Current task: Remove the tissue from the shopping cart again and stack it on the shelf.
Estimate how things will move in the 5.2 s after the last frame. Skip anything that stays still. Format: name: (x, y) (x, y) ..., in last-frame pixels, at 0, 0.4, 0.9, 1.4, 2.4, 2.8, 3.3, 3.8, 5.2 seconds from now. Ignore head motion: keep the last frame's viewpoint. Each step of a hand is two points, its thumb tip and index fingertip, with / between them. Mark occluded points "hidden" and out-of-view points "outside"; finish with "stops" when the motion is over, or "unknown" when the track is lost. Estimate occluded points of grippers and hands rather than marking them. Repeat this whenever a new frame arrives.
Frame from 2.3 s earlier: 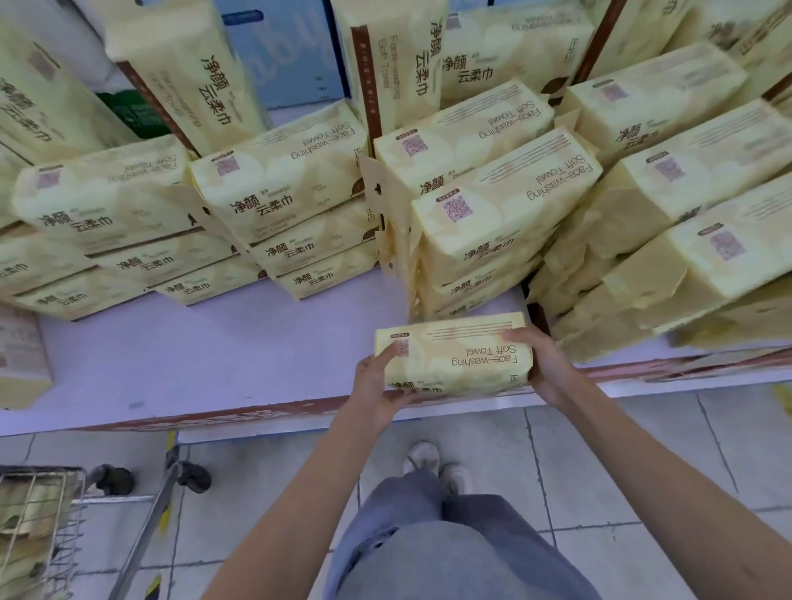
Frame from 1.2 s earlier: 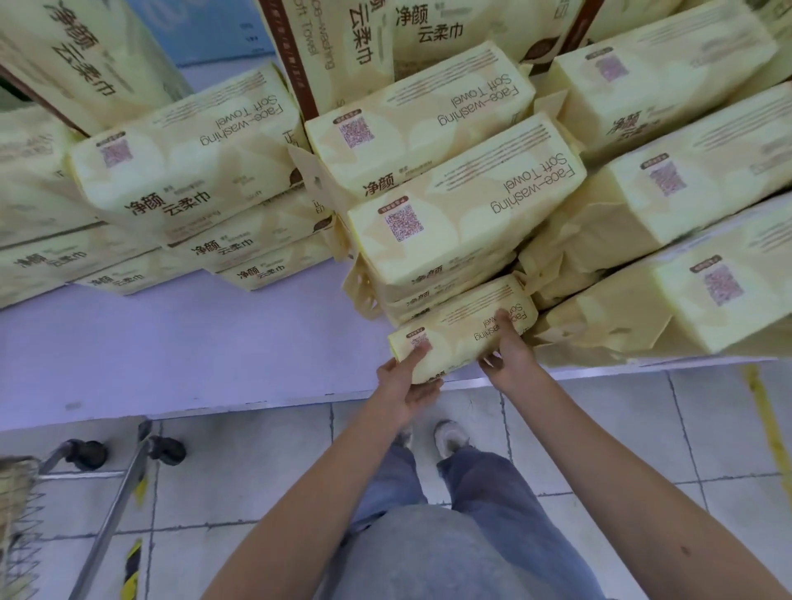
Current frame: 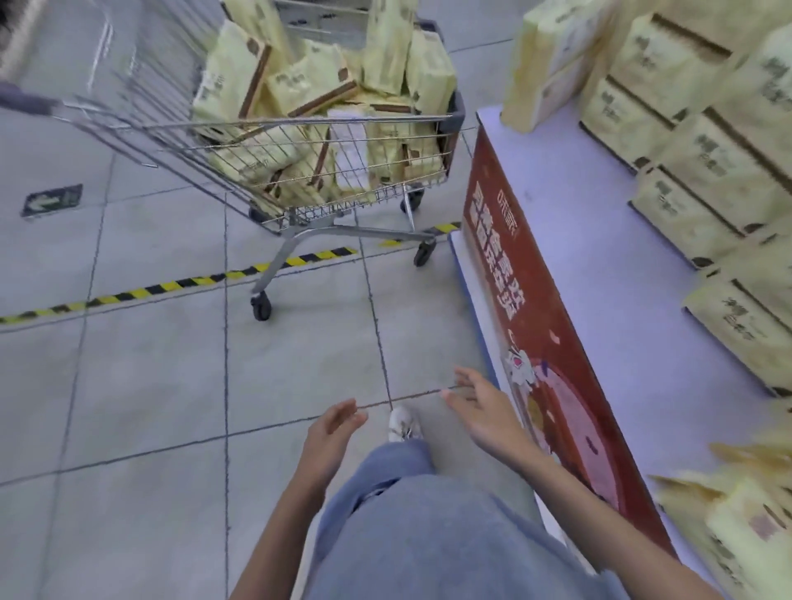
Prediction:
yellow tissue pack: (230, 77) (230, 77) (230, 77) (230, 77) (236, 69) (228, 47) (278, 37) (323, 52) (331, 282)
yellow tissue pack: (313, 82) (313, 82) (313, 82) (313, 82) (317, 82) (325, 44) outside (411, 71) (258, 390)
left hand: (366, 413)/(362, 403) (333, 281)/(330, 278) (305, 165)/(303, 168) (255, 78)/(253, 75) (242, 53)/(222, 69) (227, 21)/(211, 54) outside/(268, 42) (321, 19)/(324, 53) (333, 268)/(370, 279)
right hand: (443, 389)/(450, 364) (399, 302)/(406, 290) (375, 177)/(377, 175) (304, 42)/(305, 42) (305, 95)/(303, 77) (313, 60)/(331, 36) outside (404, 58)/(428, 76) (256, 380)/(281, 412)

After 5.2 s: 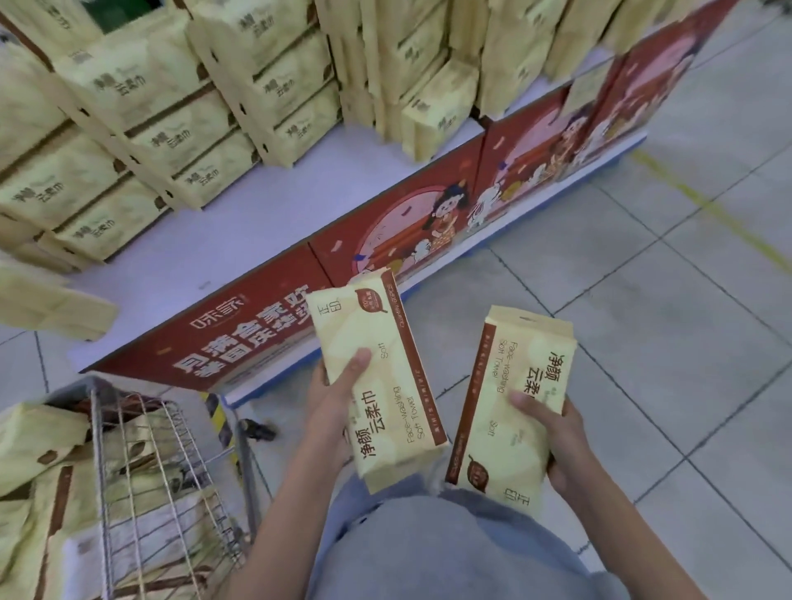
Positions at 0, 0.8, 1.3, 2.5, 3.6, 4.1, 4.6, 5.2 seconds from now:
yellow tissue pack: (377, 377) (403, 252) (425, 214) (385, 236) (351, 134) (393, 113) (401, 111) (395, 116)
yellow tissue pack: (511, 408) (540, 210) (550, 150) (434, 74) (439, 99) stops
left hand: (372, 355)/(357, 350) (419, 163)/(401, 188) (455, 97)/(436, 127) (415, 100)/(396, 145) outside outside/(377, 27) outside/(400, 26) (424, 7)/(387, 45)
right hand: (507, 400)/(515, 380) (539, 179)/(543, 186) (551, 114)/(553, 125) (453, 84)/(410, 53) outside outside outside outside/(460, 12)

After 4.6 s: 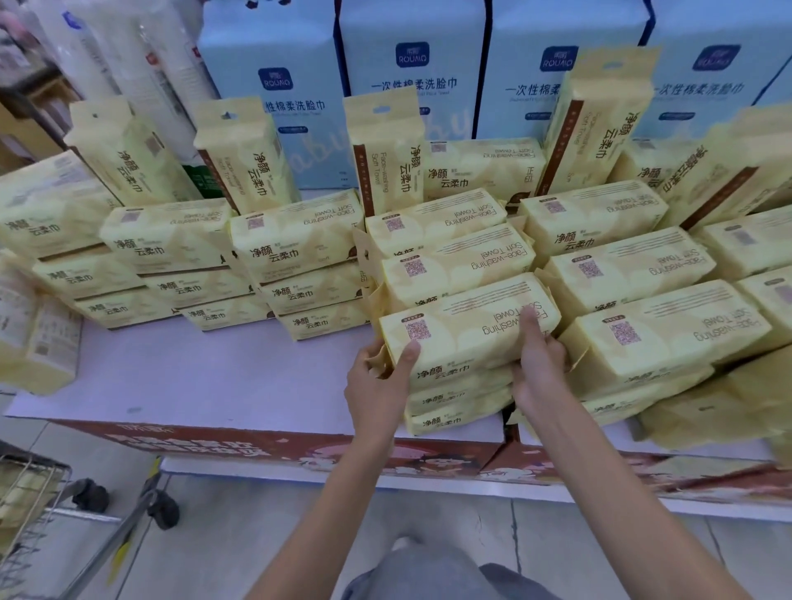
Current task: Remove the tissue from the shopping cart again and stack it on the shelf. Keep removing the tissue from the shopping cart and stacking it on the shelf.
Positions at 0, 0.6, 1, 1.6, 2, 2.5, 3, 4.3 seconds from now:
left hand: (416, 341)/(391, 341) (397, 363)/(363, 353) (410, 531)/(389, 511) outside outside outside outside outside
right hand: (522, 303)/(519, 325) (492, 352)/(487, 354) (460, 502)/(456, 473) outside outside outside outside outside

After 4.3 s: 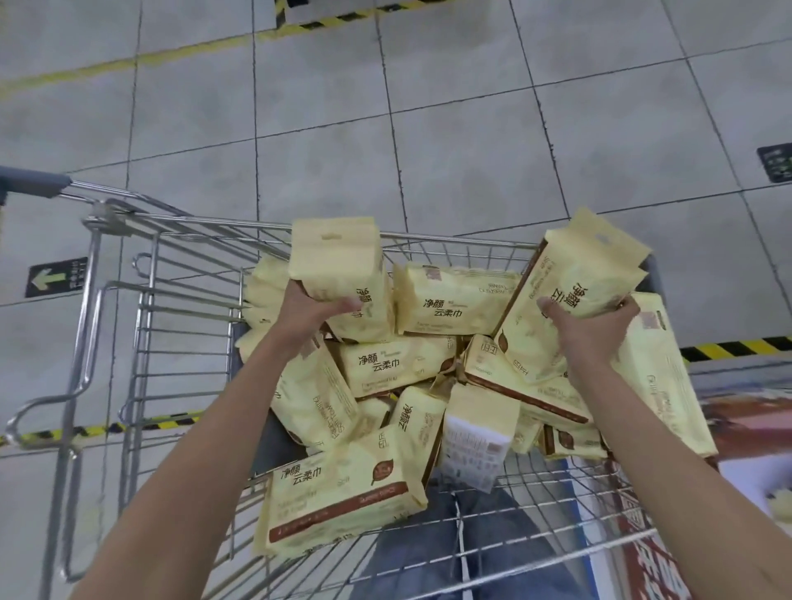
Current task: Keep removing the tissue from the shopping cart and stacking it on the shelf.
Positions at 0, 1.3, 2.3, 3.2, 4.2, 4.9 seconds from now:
yellow tissue pack: (343, 278) (365, 430) (466, 549) outside outside outside
yellow tissue pack: (569, 297) (567, 431) outside outside outside outside
left hand: (364, 310)/(344, 274) (376, 469)/(344, 415) outside/(481, 551) outside outside outside
right hand: (538, 295)/(607, 292) (565, 436)/(587, 387) outside outside outside outside

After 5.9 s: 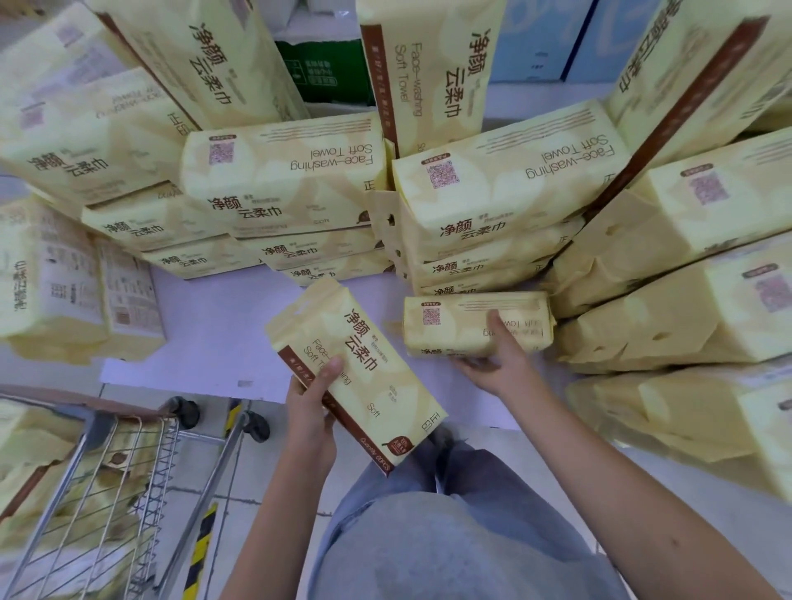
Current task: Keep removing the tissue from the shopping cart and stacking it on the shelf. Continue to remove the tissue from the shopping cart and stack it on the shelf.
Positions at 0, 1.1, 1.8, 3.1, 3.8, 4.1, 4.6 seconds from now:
yellow tissue pack: (355, 374) (431, 318) (499, 300) (498, 256) stops
left hand: (344, 361)/(336, 345) (426, 353)/(401, 308) (448, 312)/(426, 298) outside outside outside outside
right hand: (482, 306)/(474, 329) (514, 302)/(485, 320) (539, 288)/(555, 276) (437, 539)/(425, 499) outside outside outside

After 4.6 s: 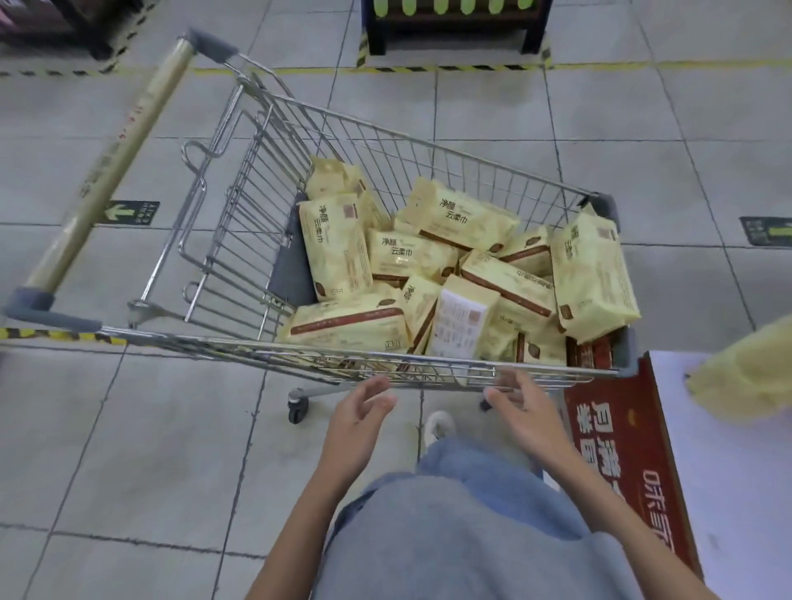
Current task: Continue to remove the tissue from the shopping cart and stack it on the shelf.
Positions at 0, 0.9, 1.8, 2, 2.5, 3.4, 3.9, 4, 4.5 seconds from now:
yellow tissue pack: (346, 324) (355, 329) (358, 293) (363, 287) (403, 258) (508, 297) outside outside outside
yellow tissue pack: (335, 245) (334, 236) (391, 177) (444, 160) (582, 228) (588, 548) outside outside outside
left hand: (392, 394)/(393, 376) (364, 339)/(356, 297) (373, 305)/(353, 267) (379, 303)/(354, 254) (427, 279)/(379, 229) (494, 330)/(524, 266) outside outside outside
right hand: (485, 387)/(490, 369) (332, 242)/(374, 220) (374, 186)/(422, 184) (429, 167)/(468, 172) (574, 220)/(610, 240) (588, 534)/(625, 573) outside outside outside

